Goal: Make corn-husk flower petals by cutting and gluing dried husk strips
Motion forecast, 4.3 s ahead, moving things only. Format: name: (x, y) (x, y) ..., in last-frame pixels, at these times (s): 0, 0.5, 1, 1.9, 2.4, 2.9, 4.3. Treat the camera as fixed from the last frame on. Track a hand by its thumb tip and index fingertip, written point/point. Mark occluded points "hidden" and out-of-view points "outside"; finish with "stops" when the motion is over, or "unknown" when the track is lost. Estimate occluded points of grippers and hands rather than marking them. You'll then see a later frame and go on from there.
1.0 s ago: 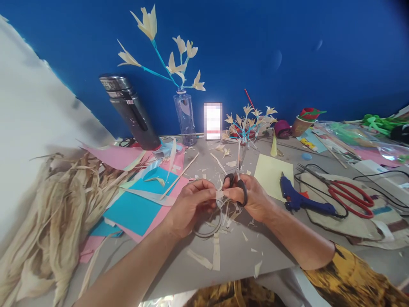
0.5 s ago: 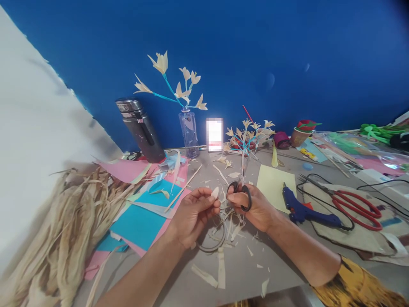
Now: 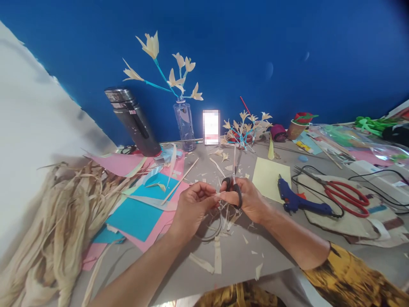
black-handled scissors: (233, 182) (237, 179) (238, 179) (237, 180) (235, 183) (223, 191) (219, 202)
small corn-husk petal: (218, 197) (222, 199) (222, 199) (220, 199) (217, 194) (207, 190) (205, 187)
left hand: (223, 196)/(213, 194) (226, 201)/(214, 197) (227, 202)/(212, 198) (223, 199)/(215, 194) (215, 190)/(209, 192) (206, 194)/(204, 193) (207, 187)/(201, 188)
right hand: (219, 198)/(222, 192) (228, 194)/(226, 194) (232, 192)/(229, 194) (224, 193)/(225, 189) (220, 195)/(223, 191) (221, 202)/(223, 214) (220, 213)/(230, 227)

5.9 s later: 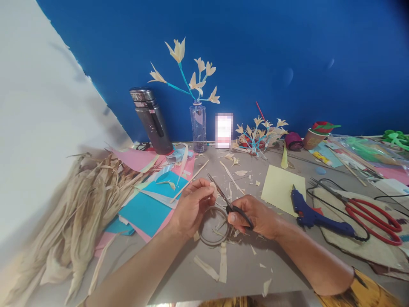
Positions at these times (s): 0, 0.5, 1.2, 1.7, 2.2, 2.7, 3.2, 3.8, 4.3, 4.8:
black-handled scissors: (229, 206) (229, 208) (245, 189) (233, 196) (229, 207) (231, 203) (230, 209) stops
small corn-husk petal: (213, 188) (213, 192) (225, 202) (216, 188) (213, 188) (214, 189) (213, 189) stops
left hand: (216, 188)/(210, 191) (216, 191)/(210, 194) (230, 203)/(225, 201) (219, 190)/(214, 193) (215, 189)/(212, 193) (219, 189)/(210, 187) (218, 193)/(211, 173) stops
right hand: (228, 219)/(243, 231) (229, 219)/(244, 234) (230, 204)/(232, 199) (227, 208)/(234, 222) (226, 220)/(239, 232) (229, 213)/(240, 232) (231, 220)/(243, 237) (230, 221)/(246, 238) (230, 225)/(246, 239) (227, 224)/(244, 234)

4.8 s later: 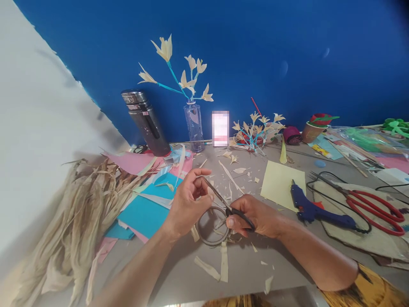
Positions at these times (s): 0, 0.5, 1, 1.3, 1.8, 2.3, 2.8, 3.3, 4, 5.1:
black-handled scissors: (229, 209) (242, 189) (240, 191) (237, 194) (245, 190) (243, 192) (244, 194) (249, 183) (231, 209) (246, 188)
small corn-husk petal: (210, 193) (224, 199) (224, 199) (226, 204) (227, 202) (224, 208) (228, 210) (227, 201) (212, 193) (225, 200)
left hand: (214, 194)/(210, 175) (229, 202)/(221, 185) (225, 199)/(219, 188) (230, 207)/(224, 193) (229, 198)/(220, 191) (229, 208)/(226, 197) (233, 211)/(222, 214) (227, 200)/(222, 205) (216, 191)/(205, 182) (230, 200)/(216, 188)
right hand: (225, 224)/(243, 233) (227, 207)/(231, 200) (226, 209)/(230, 201) (226, 217)/(231, 209) (230, 209)/(231, 199) (228, 212)/(233, 203) (227, 216)/(233, 205) (232, 197)/(235, 197) (231, 222)/(240, 235) (229, 201)/(232, 194)

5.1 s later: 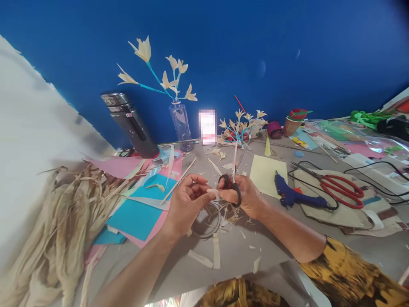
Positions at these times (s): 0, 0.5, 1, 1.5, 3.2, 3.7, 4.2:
black-handled scissors: (232, 181) (228, 182) (258, 205) (237, 224) hidden hidden hidden
small corn-husk petal: (213, 194) (211, 189) (216, 195) (235, 228) hidden hidden hidden
left hand: (217, 193)/(205, 184) (217, 192)/(211, 195) (221, 198)/(214, 200) (241, 238)/(232, 232) (224, 163)/(226, 165) (224, 164)/(227, 167) (226, 165)/(229, 167)
right hand: (217, 194)/(220, 188) (212, 197)/(217, 190) (248, 216)/(257, 217) (235, 254)/(235, 243) unknown

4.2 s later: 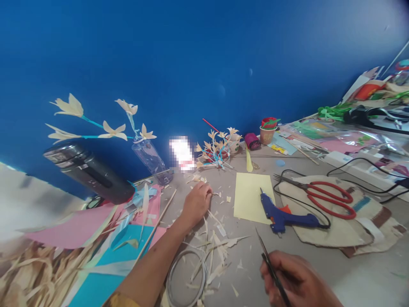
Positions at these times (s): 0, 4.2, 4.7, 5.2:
black-handled scissors: hidden (242, 231) (244, 235) (241, 240)

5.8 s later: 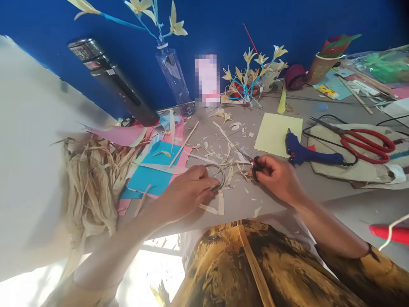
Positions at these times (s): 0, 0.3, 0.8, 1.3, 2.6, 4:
black-handled scissors: (252, 163) (252, 164) (267, 153) (231, 155) (224, 165) (246, 158)
flat corn-husk strip: (221, 203) (221, 203) (230, 169) (216, 171) (227, 167) (228, 166)
left hand: (210, 189)/(217, 189) (215, 190)/(219, 198) (222, 177)/(219, 175) (227, 182)/(226, 180) (225, 172)/(222, 169) (218, 170)/(219, 168)
right hand: (252, 172)/(255, 170) (252, 172)/(254, 170) (252, 166)/(256, 161) (217, 171)/(224, 164) (224, 180)/(228, 175) (239, 167)/(241, 170)

